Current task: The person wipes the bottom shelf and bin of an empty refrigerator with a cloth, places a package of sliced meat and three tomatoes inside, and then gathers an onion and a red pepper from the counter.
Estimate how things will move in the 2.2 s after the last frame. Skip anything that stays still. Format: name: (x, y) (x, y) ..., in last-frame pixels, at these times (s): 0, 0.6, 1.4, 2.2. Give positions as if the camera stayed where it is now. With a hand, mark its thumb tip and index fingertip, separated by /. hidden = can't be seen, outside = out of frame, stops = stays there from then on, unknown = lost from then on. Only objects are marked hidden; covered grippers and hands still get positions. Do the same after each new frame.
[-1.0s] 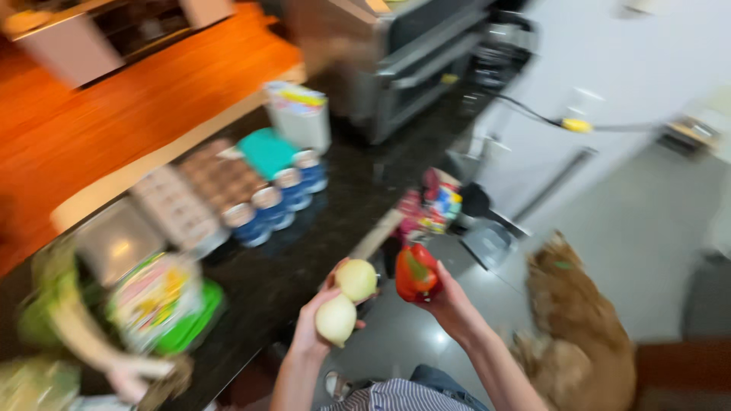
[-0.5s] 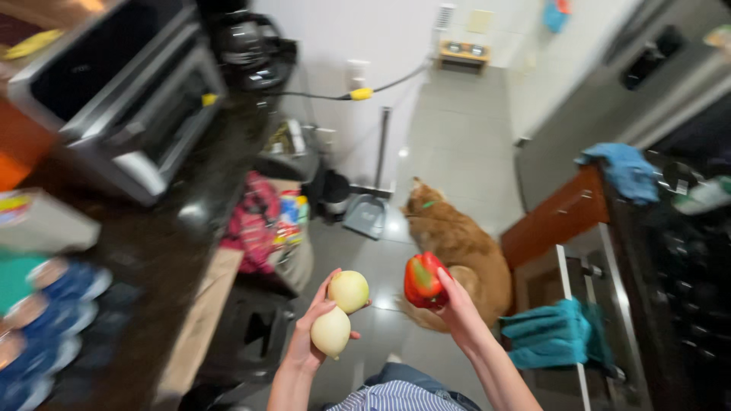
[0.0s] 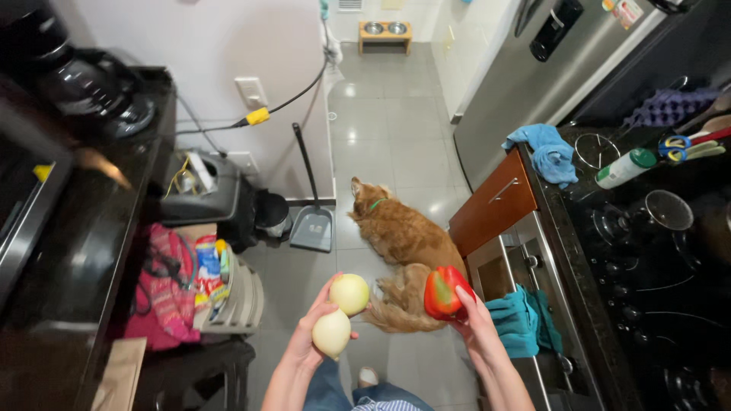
peeled yellowish onion: (349, 295) (336, 150) (396, 62) (466, 8)
peeled white onion: (331, 332) (311, 170) (372, 72) (444, 13)
red bell pepper: (445, 292) (422, 181) (459, 89) (493, 37)
left hand: (337, 307)/(340, 274) (322, 143)/(338, 139) (387, 51)/(398, 58) outside/(471, 7)
right hand: (457, 286)/(449, 275) (433, 177)/(428, 177) (471, 80)/(469, 86) (506, 29)/(505, 36)

